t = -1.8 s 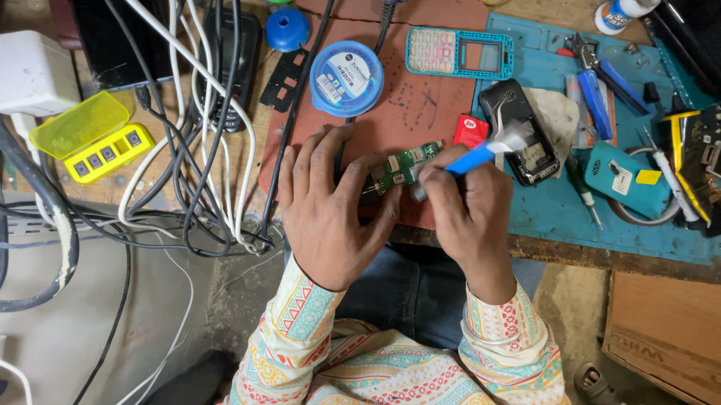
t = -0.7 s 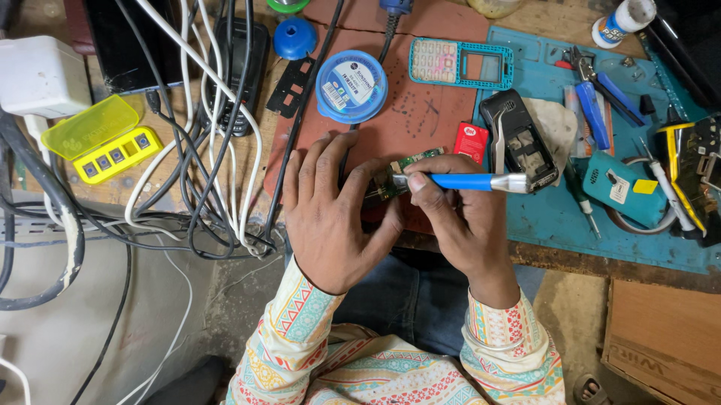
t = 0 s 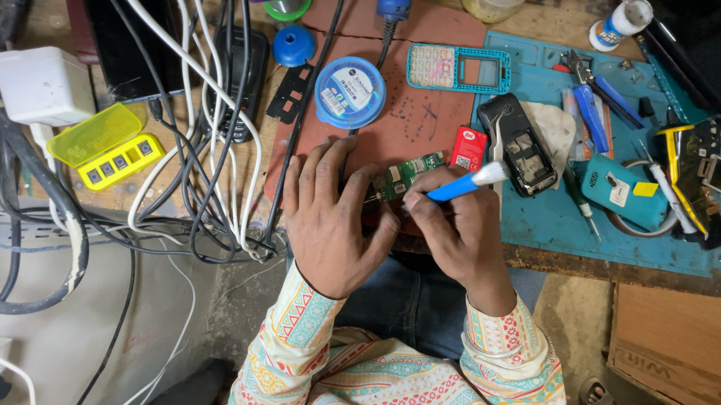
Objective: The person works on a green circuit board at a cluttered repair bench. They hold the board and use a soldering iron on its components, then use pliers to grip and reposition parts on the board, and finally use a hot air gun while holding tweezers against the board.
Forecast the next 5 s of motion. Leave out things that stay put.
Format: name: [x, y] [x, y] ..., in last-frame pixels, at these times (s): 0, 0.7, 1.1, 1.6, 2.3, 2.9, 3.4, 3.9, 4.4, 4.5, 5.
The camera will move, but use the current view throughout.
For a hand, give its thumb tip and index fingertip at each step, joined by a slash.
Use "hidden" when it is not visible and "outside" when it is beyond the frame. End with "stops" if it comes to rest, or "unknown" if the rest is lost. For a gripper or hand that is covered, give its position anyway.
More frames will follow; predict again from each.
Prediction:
blue-handled cleaning brush: [454, 188] [450, 186] [465, 176] [469, 173] [496, 182] [462, 182] [470, 177] [465, 179] [519, 179] [510, 181] [479, 184]
left hand: [389, 211]/[378, 164] [389, 211]/[376, 166] [389, 213]/[376, 164] [391, 210]/[379, 163] [390, 210]/[377, 166] [400, 196]/[378, 162] [398, 199]/[380, 162] stops
right hand: [410, 190]/[413, 193] [411, 182]/[411, 176] [424, 167]/[424, 170] [432, 177]/[426, 183] [446, 171]/[439, 173] [422, 172]/[422, 166] [429, 171]/[424, 170] [434, 182]/[428, 185] [474, 170]/[467, 173] [464, 167]/[460, 168] [438, 173]/[440, 161]

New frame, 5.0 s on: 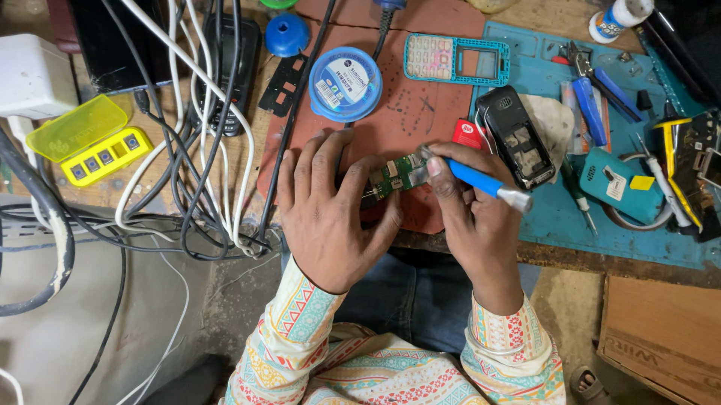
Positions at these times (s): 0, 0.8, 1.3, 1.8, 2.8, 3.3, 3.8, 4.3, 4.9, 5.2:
blue-handled cleaning brush: [475, 178] [510, 178] [504, 184] [511, 151] [577, 165] [578, 158] stops
green circuit board: [398, 175] [403, 173] [401, 172] [400, 172] [401, 173] [400, 172] [392, 174] [398, 178] [419, 172] [414, 164]
left hand: [393, 195]/[374, 159] [394, 192]/[374, 159] [394, 193]/[374, 159] [392, 191]/[372, 158] [393, 196]/[366, 147] [402, 207]/[353, 131] [383, 209]/[346, 135] [343, 211]/[304, 142] [352, 205]/[344, 196] [393, 226]/[407, 202]
right hand: [435, 167]/[436, 155] [472, 171]/[461, 171] [463, 167]/[461, 166] [466, 134]/[459, 133] [557, 184]/[589, 164] [656, 173]/[669, 153] [420, 209]/[443, 150] [386, 202]/[424, 123] [406, 187]/[481, 108] [398, 170]/[474, 103]

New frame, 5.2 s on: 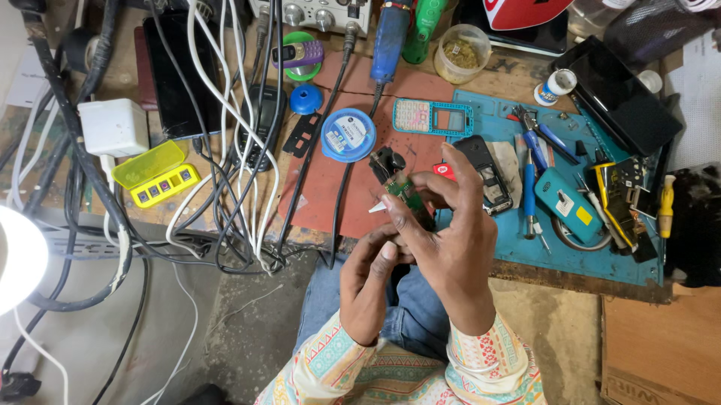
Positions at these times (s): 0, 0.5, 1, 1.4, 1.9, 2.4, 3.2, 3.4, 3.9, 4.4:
green circuit board: [403, 196] [406, 190] [399, 192] [406, 194] [414, 206] [420, 208] [423, 209] [423, 209] [423, 206] [419, 204]
left hand: [388, 250]/[401, 230] [388, 224]/[411, 207] [374, 196]/[413, 189] [377, 201]/[420, 195] [385, 209]/[428, 204] [389, 213]/[432, 209] [391, 212]/[437, 214] [391, 212]/[435, 215] [391, 210]/[435, 215] [388, 208]/[431, 207]
right hand: [391, 200]/[448, 148] [390, 188]/[451, 141] [467, 230]/[475, 214] [468, 247]/[466, 237] [470, 247]/[467, 241] [472, 248]/[469, 243] [474, 246]/[468, 246] [475, 246]/[469, 243] [475, 244]/[469, 244] [429, 313]/[434, 307]

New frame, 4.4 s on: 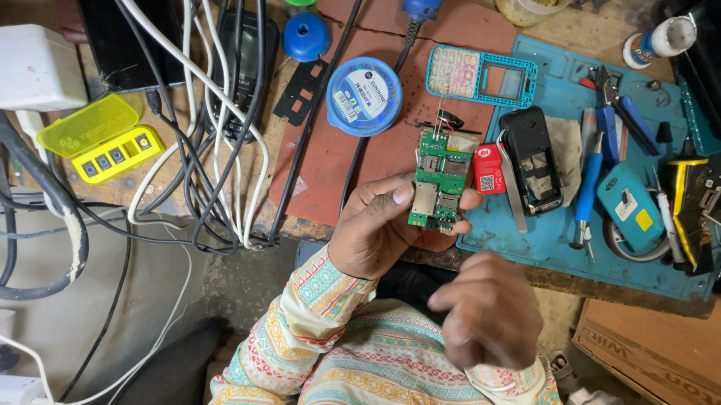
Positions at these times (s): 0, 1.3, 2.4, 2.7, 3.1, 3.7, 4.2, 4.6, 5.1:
green circuit board: [440, 181] [417, 167] [425, 169] [432, 173] [433, 176] [433, 174] [435, 170] [437, 168] [440, 165]
blue-handled cutting pliers: [615, 110] [615, 110] [615, 110] [608, 104] [650, 92] [641, 150] [506, 243] [503, 240] [499, 230]
left hand: [403, 185]/[453, 184] [380, 181]/[429, 168] [390, 186]/[430, 191] [402, 195]/[444, 175] [404, 199]/[445, 171] [411, 198]/[446, 170] [423, 202]/[448, 168] [427, 197]/[449, 167] [433, 192]/[450, 161]
right hand: [440, 316]/[445, 306] outside [619, 135]/[629, 119] [596, 119]/[636, 105] [649, 122]/[674, 94] [623, 183]/[631, 153] [482, 241]/[494, 212] [485, 244]/[495, 212] [498, 238]/[496, 208]

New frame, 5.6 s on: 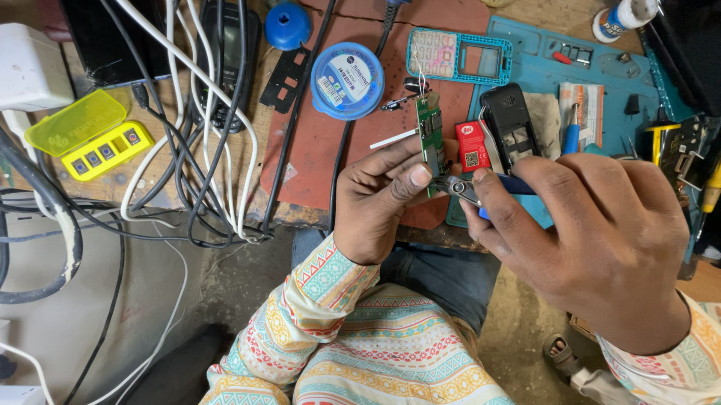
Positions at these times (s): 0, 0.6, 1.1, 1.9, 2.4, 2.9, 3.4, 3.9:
green circuit board: [431, 144] [422, 144] [422, 153] [424, 156] [428, 161] [426, 161] [431, 159] [437, 165]
left hand: [422, 171]/[437, 140] [414, 170]/[432, 141] [407, 184]/[426, 155] [417, 198]/[428, 178] [421, 206]/[427, 192] [421, 206]/[429, 191] [421, 205]/[429, 185] [419, 196]/[440, 174]
right hand: [484, 206]/[489, 182] [479, 200]/[489, 174] [475, 186]/[492, 154] [469, 207]/[489, 166] [474, 206]/[493, 172] [472, 208]/[491, 175] [470, 209]/[491, 175] [475, 209]/[485, 174]

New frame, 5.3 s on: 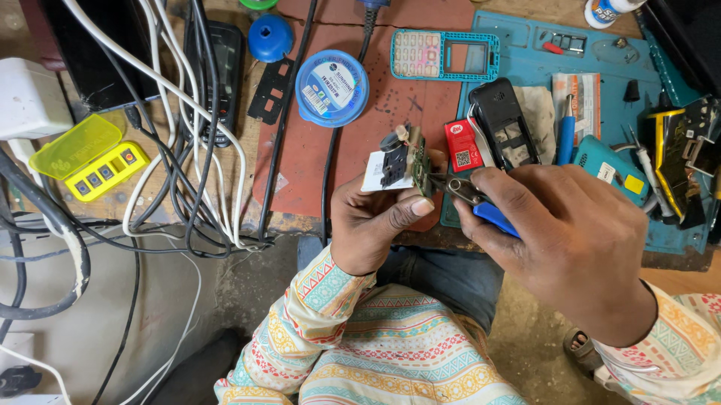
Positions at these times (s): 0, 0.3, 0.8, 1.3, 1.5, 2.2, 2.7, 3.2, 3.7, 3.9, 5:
green circuit board: [418, 165] [403, 167] [401, 189] [441, 213] [464, 206] [428, 192] [410, 180] [407, 186] [411, 187] [409, 187] [412, 194]
blue-handled cutting pliers: [483, 202] [473, 199] [506, 191] [513, 154] [550, 136] [513, 149] [477, 202] [472, 204] [470, 205] [469, 206] [474, 213]
left hand: [421, 209]/[422, 167] [425, 203]/[407, 156] [435, 210]/[401, 159] [450, 233]/[421, 186] [418, 194]/[382, 136] [419, 221]/[417, 143] [413, 208]/[394, 145] [416, 210]/[396, 154] [419, 216]/[399, 155] [420, 216]/[397, 160] [411, 218]/[406, 155]
right hand: [462, 207]/[484, 175] [457, 204]/[473, 172] [473, 199]/[496, 169] [482, 188]/[478, 162] [503, 179]/[509, 140] [480, 163]/[490, 116] [458, 229]/[465, 169] [458, 230]/[461, 170] [456, 233]/[456, 171] [456, 231]/[459, 171] [463, 238]/[462, 190]

